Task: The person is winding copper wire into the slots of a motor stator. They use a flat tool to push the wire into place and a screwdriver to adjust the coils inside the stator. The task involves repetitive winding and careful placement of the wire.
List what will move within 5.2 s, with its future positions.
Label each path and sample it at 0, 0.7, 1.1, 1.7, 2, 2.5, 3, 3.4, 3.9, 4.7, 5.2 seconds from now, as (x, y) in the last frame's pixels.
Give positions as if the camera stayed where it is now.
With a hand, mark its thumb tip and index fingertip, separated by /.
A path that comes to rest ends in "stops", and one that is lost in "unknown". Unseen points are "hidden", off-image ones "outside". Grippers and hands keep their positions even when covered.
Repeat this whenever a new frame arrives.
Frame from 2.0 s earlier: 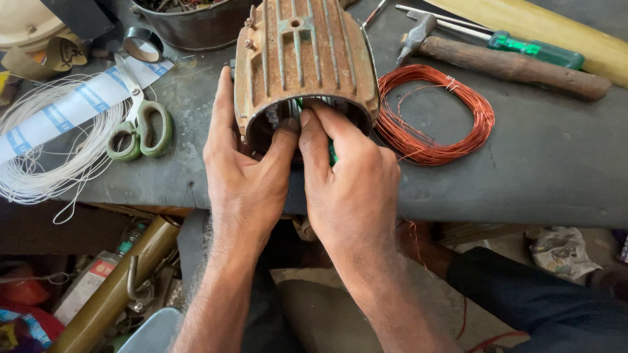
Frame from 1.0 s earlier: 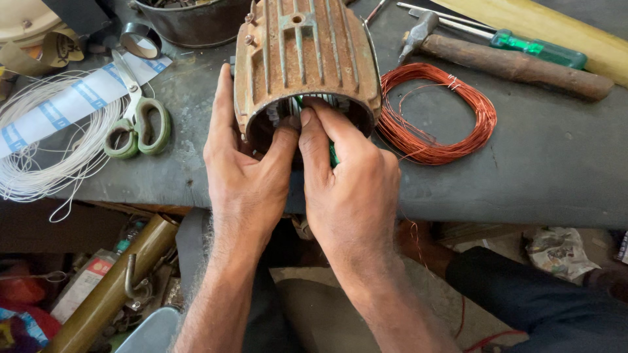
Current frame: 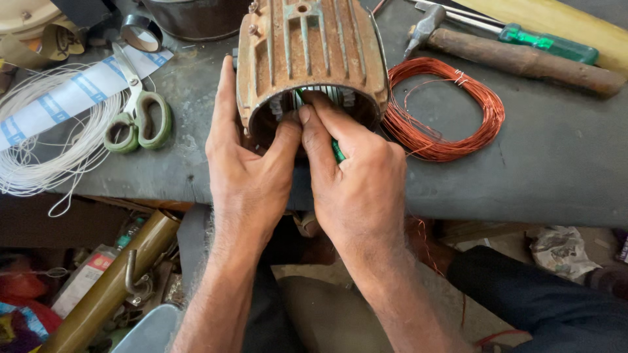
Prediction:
rusty finned motor stator: (312, 61) (311, 59) (309, 62) (311, 63) (306, 60) (304, 69) (308, 73) (311, 71) (308, 82) (303, 59) (303, 57)
small green tester screwdriver: (336, 147) (335, 148) (332, 150) (334, 151) (330, 151) (366, 194) (392, 208) (395, 217) (404, 218) (348, 153) (314, 137)
left hand: (291, 118)/(229, 56) (292, 116)/(230, 55) (290, 117)/(229, 56) (288, 118)/(229, 55) (282, 116)/(231, 58) (284, 88)/(226, 60) (297, 100)/(253, 62) (299, 126)/(254, 79) (298, 134)/(254, 79) (277, 154)/(229, 112) (253, 162)/(222, 124)
right hand: (304, 114)/(307, 97) (309, 115)/(311, 96) (309, 113)/(315, 95) (307, 119)/(308, 104) (304, 123)/(305, 110) (352, 166)/(355, 141) (378, 184)/(376, 159) (379, 201)/(374, 177) (385, 202)/(380, 175) (325, 167)/(340, 120) (291, 139)/(302, 133)

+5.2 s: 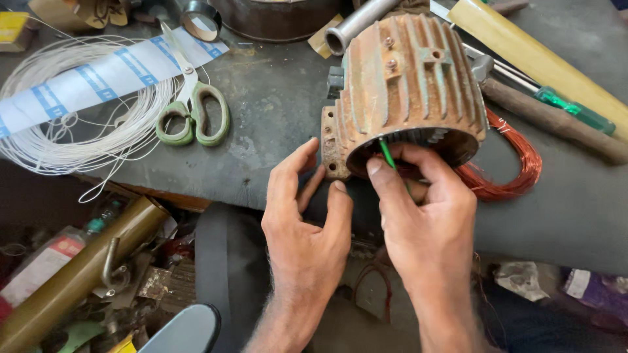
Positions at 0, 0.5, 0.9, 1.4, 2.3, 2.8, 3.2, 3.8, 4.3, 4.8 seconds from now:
rusty finned motor stator: (406, 92) (406, 94) (407, 94) (411, 99) (402, 104) (395, 99) (426, 106) (354, 100) (356, 104) (334, 110)
small green tester screwdriver: (391, 165) (404, 173) (412, 181) (405, 196) (430, 261) (549, 205) (482, 126) stops
flat white insulation strip: hidden hidden hidden hidden hidden hidden hidden (422, 143) (413, 164) (413, 152)
left hand: (337, 182)/(311, 140) (339, 180)/(318, 139) (345, 177)/(321, 136) (347, 180)/(331, 143) (387, 128)/(355, 91) (376, 138)/(358, 99) (416, 163)/(329, 103) (371, 5)/outside (372, 19)/(370, 50) (330, 77)/(336, 77)
right hand: (374, 164)/(377, 159) (374, 161)/(378, 158) (381, 158)/(381, 156) (374, 165)/(377, 153) (421, 250)/(425, 223) (581, 198)/(555, 166) (523, 47)/(485, 37) (340, 238)/(413, 136) (390, 153)/(414, 129) (381, 143)/(414, 129)

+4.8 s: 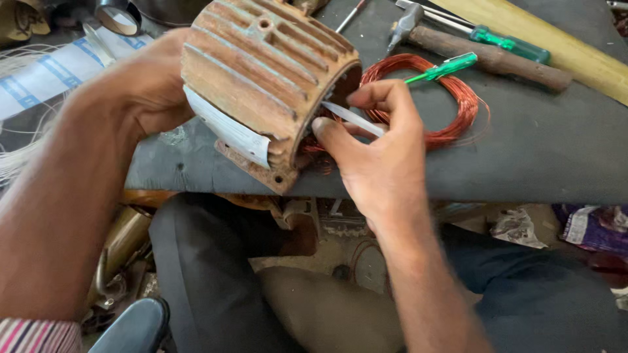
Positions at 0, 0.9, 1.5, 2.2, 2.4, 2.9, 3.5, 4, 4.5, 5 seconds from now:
rusty finned motor stator: (269, 84) (272, 97) (272, 96) (271, 98) (262, 96) (265, 97) (271, 95) (273, 104) (274, 106) (267, 115)
flat white insulation strip: (353, 119) (365, 128) (366, 135) (372, 130) (353, 119) (356, 124) (360, 123) (365, 133) (367, 135) (369, 138)
left hand: (249, 47)/(263, 46) (249, 67)/(257, 52) (242, 68)/(250, 68) (246, 88)/(249, 79) (234, 81)/(240, 70) (234, 71)/(243, 62) (241, 69)/(253, 71) (250, 79)/(260, 76) (246, 83)/(256, 76) (237, 108)/(236, 95)
right hand: (316, 114)/(351, 92) (345, 124)/(367, 106) (338, 126)/(341, 116) (336, 110)/(332, 100) (326, 115)/(333, 87) (330, 118)/(334, 102) (336, 135)/(354, 116) (351, 129)/(362, 118) (338, 128)/(339, 119) (336, 127)/(338, 119)

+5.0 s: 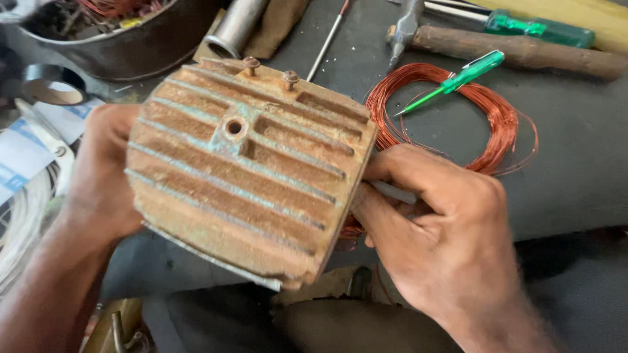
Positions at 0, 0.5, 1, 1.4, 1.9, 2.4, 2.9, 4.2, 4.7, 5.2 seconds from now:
rusty finned motor stator: (250, 169) (244, 161) (234, 154) (233, 161) (308, 187) (260, 157) (273, 153) stops
flat white insulation strip: (391, 190) (386, 183) (378, 176) (383, 186) (423, 185) (352, 183) (374, 208) stops
left hand: (209, 172)/(205, 155) (212, 178)/(209, 138) (200, 148)/(202, 132) (202, 153)/(198, 107) (247, 273)/(114, 157) (272, 242)/(45, 79) outside/(385, 345) (392, 302)/(372, 275) (394, 303)/(384, 279) (407, 304)/(401, 288)
right hand: (346, 191)/(346, 176) (353, 183)/(360, 166) (344, 192)/(392, 143) (359, 206)/(386, 160) (601, 301)/(605, 285) outside outside/(421, 352) unknown

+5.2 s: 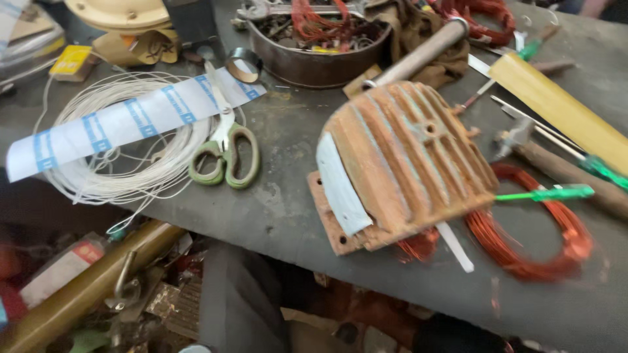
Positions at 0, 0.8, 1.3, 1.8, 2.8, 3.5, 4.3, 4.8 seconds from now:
rusty finned motor stator: (402, 165) (402, 165) (395, 177) (327, 137) (347, 151) (362, 157) (370, 161) (383, 161)
flat white insulation strip: (454, 246) (454, 246) (430, 234) (455, 246) (455, 246) (438, 223) (442, 248) (453, 269)
left hand: outside/(404, 349) (396, 250)/(360, 183) (373, 177)/(367, 119) (334, 90)/(330, 97) (341, 125)/(343, 118) (353, 128)/(363, 126) (356, 129)/(362, 134) (359, 126)/(366, 134)
right hand: (460, 338)/(460, 314) (416, 256)/(407, 235) (415, 263)/(398, 241) (447, 338)/(459, 318) (415, 339)/(423, 318) (395, 255)/(414, 227) (428, 230)/(441, 218) (434, 241)/(441, 218)

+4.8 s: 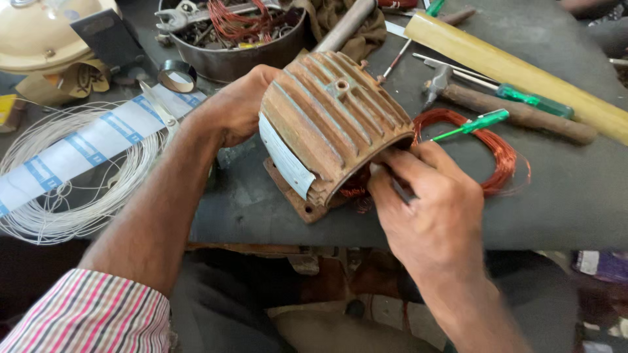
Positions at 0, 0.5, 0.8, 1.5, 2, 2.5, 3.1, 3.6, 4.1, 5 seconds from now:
rusty finned motor stator: (335, 129) (325, 138) (319, 141) (311, 144) (321, 140) (320, 155) (316, 156) (306, 153) (310, 142) (311, 143)
flat white insulation strip: (398, 189) (385, 180) (385, 180) (380, 183) (393, 186) (399, 189) (402, 187) (396, 175) (381, 166) (386, 181)
left hand: (304, 103)/(313, 109) (302, 109)/(313, 110) (301, 114)/(309, 115) (282, 115)/(286, 98) (302, 120)/(308, 114) (294, 125)/(307, 115) (293, 125)/(299, 123) (284, 140)/(289, 126) (296, 111)/(299, 113) (300, 102)/(311, 99)
right hand: (380, 173)/(380, 153) (367, 178)/(376, 165) (360, 173)/(374, 168) (361, 184)/(380, 173) (369, 177)/(371, 168) (376, 194)/(381, 180) (385, 188)/(396, 168) (367, 173)/(380, 155) (350, 203)/(367, 174) (371, 176)/(379, 165)

